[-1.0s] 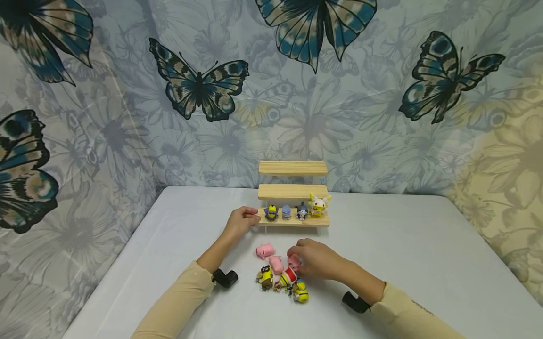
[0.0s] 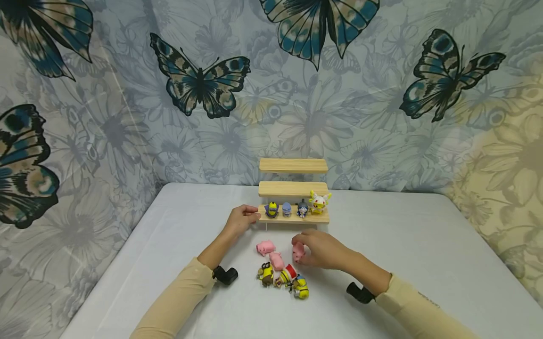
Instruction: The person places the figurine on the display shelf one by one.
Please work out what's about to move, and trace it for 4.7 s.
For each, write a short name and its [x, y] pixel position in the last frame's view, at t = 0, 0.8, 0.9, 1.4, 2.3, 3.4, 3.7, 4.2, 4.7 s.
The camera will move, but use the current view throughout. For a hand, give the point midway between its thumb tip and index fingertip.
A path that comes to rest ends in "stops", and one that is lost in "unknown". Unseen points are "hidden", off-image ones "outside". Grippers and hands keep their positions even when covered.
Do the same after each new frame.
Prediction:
pink pig figurine: [298, 251] [300, 208] [297, 202] [287, 185] [272, 183] stops
right hand: [303, 255] [304, 211] [303, 205] [290, 188] [276, 185] [285, 230] [285, 249] [282, 262] [279, 262]

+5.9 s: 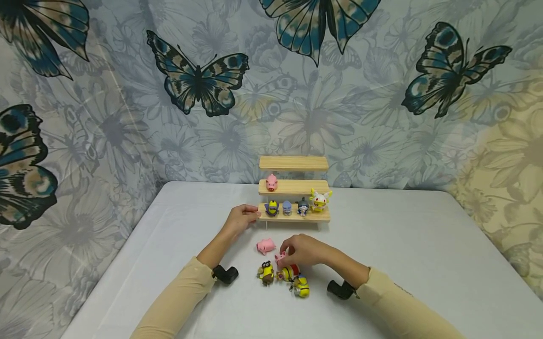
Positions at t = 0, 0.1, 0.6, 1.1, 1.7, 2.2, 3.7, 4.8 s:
pink pig figurine: [281, 260] [282, 260] [288, 248] [294, 227] [302, 198] [299, 182] [291, 183] [291, 183]
right hand: [287, 262] [287, 263] [291, 252] [297, 231] [307, 201] [304, 184] [297, 179] [280, 242]

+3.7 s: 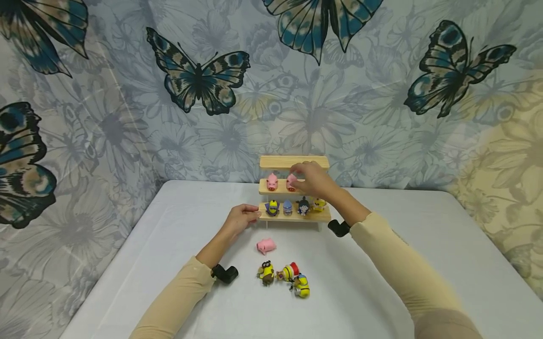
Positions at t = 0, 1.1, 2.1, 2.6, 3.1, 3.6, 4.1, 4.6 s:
pink pig figurine: [266, 246] [266, 246] [262, 241] [263, 243] [263, 242] [267, 235] [281, 215] [301, 190]
right hand: [298, 178] [280, 242] [268, 245] [267, 248] [266, 248] [271, 240] [286, 217] [306, 193]

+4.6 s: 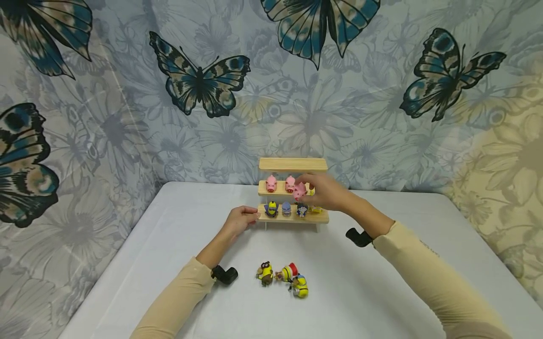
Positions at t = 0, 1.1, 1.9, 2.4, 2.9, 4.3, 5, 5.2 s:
right hand: [305, 194] [307, 187] [311, 193] [304, 214] [298, 235] [284, 280] [287, 278] [288, 275]

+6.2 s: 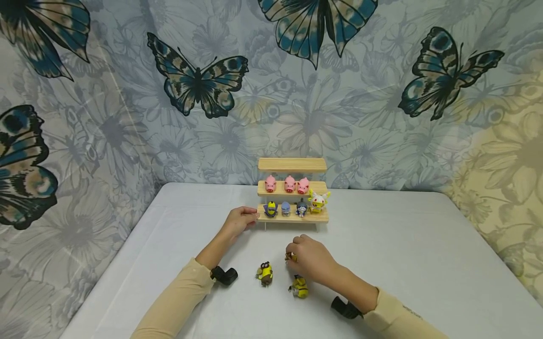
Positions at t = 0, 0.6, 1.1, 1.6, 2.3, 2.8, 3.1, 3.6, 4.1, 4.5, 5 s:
minion figurine with crown and red cape: [291, 257] [298, 240] [302, 212] [300, 191] [297, 178] [294, 170] [288, 166] [277, 162] [272, 162] stops
right hand: [296, 262] [304, 240] [309, 210] [306, 186] [304, 173] [301, 163] [295, 160] [283, 154] [278, 153] stops

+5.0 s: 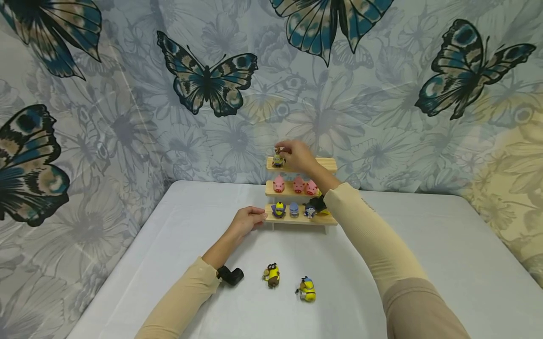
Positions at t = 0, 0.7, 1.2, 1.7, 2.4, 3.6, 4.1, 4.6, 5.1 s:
minion figurine with blue hat: [307, 290] [307, 290] [307, 290] [307, 290] [307, 290] [297, 293] [296, 293] [301, 300] [302, 303]
right hand: [285, 150] [294, 146] [292, 171] [302, 210] [318, 268] [310, 299] [305, 297] [309, 302] [305, 307]

